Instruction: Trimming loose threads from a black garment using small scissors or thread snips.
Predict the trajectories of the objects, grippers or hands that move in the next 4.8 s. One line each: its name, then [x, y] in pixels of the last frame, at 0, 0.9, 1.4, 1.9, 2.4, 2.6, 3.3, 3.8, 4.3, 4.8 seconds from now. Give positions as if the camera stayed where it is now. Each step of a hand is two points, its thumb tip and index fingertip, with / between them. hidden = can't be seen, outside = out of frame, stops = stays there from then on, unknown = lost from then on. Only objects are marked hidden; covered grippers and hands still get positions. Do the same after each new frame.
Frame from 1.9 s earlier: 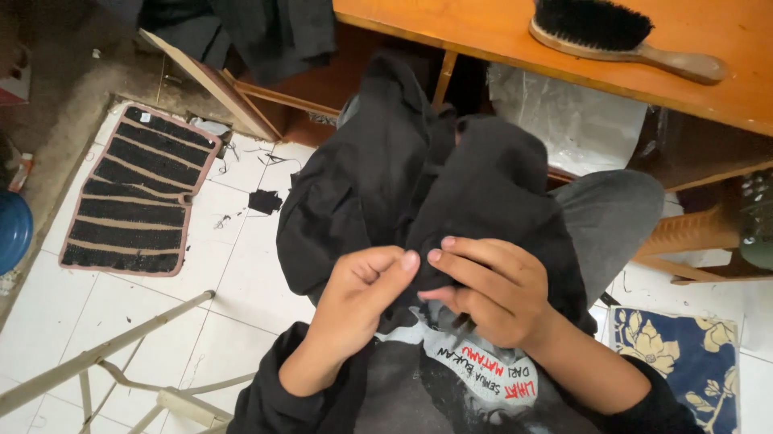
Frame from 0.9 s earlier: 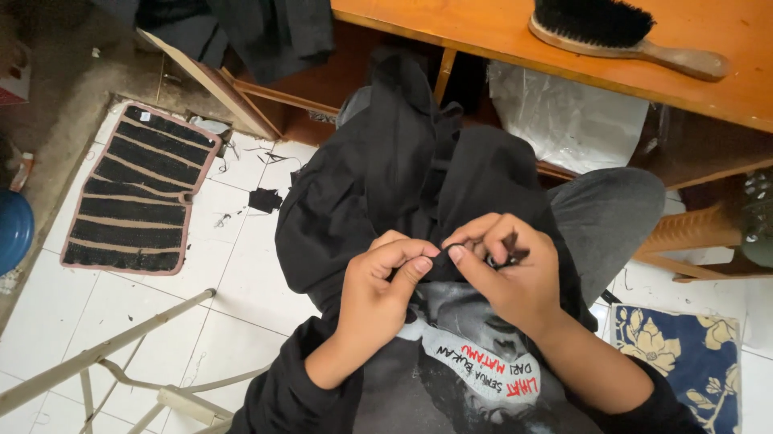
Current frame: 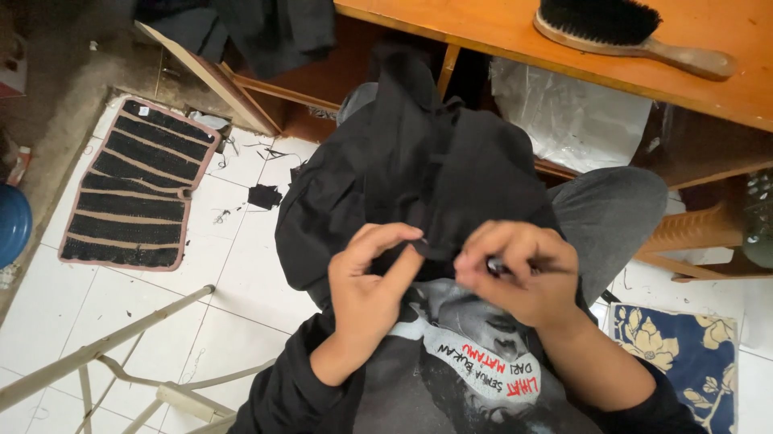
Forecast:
black garment: [411, 193] [408, 193] [414, 196] [397, 192] [386, 222] [395, 230] [391, 230] [397, 233] stops
small black thread snips: [498, 266] [562, 212] [604, 203] [607, 217] [611, 234] [612, 207] [596, 242] [583, 270] [598, 276] [600, 281]
left hand: [422, 244]/[421, 235] [401, 249]/[403, 216] [401, 246]/[405, 221] [389, 269]/[398, 250] [415, 305]/[374, 316] [402, 286]/[375, 318] [407, 290]/[452, 278] [420, 310]/[478, 293] [456, 324]/[474, 266] [443, 297]/[463, 315]
right hand: [453, 277]/[525, 284] [520, 174]/[550, 221] [556, 162]/[584, 226] [475, 191]/[505, 222] [544, 206]/[578, 250] [535, 183]/[580, 230] [470, 321]/[551, 284] [504, 250]/[566, 284] [511, 238]/[575, 299] [513, 242]/[575, 301]

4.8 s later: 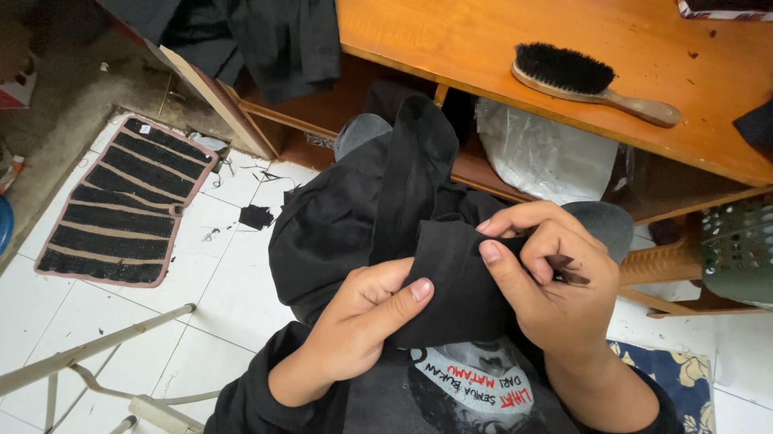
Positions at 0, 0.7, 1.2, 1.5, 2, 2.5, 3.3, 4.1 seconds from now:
small black thread snips: [564, 270] [501, 285] [471, 281] [471, 281] [470, 278] [470, 279] [466, 277] [494, 279]
left hand: [430, 284]/[447, 304] [419, 279]/[421, 310] [419, 281]/[430, 306] [423, 282]/[420, 311] [426, 290]/[450, 284] [426, 290]/[440, 299] [424, 282]/[453, 270] [426, 276]/[370, 297]
right hand: [491, 237]/[543, 288] [487, 283]/[487, 251] [464, 284]/[468, 264] [466, 283]/[469, 261] [465, 281]/[468, 259] [465, 283]/[469, 261] [461, 279]/[464, 259] [463, 282]/[474, 261]

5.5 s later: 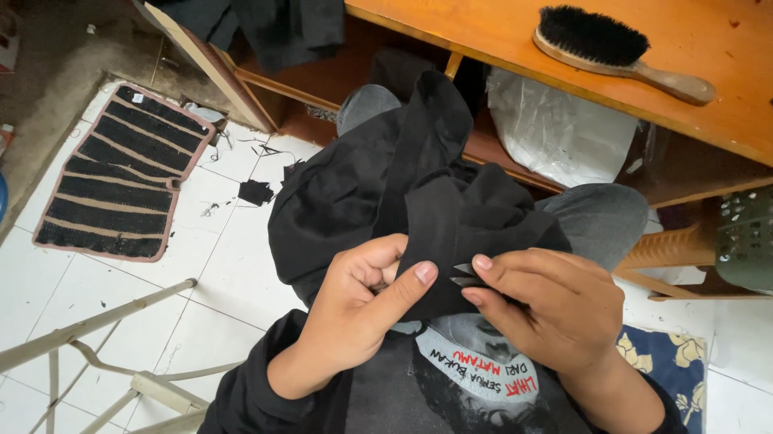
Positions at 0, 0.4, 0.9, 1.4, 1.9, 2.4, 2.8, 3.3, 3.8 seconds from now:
small black thread snips: [471, 276] [465, 271] [482, 269] [492, 276] [497, 269] [507, 257] [504, 255] [500, 265] [498, 277]
left hand: [432, 265]/[379, 296] [432, 265]/[373, 290] [432, 263]/[382, 290] [419, 245]/[449, 243] [414, 236]/[443, 237] [411, 227]/[364, 258] [408, 223]/[387, 251] [402, 232]/[430, 230] [430, 274]/[375, 295]
right hand: [463, 286]/[484, 278] [463, 275]/[481, 279] [482, 277]/[491, 265] [466, 275]/[491, 260] [471, 267]/[494, 254] [452, 291]/[499, 227] [451, 278]/[494, 223] [451, 287]/[487, 238] [478, 274]/[496, 253]

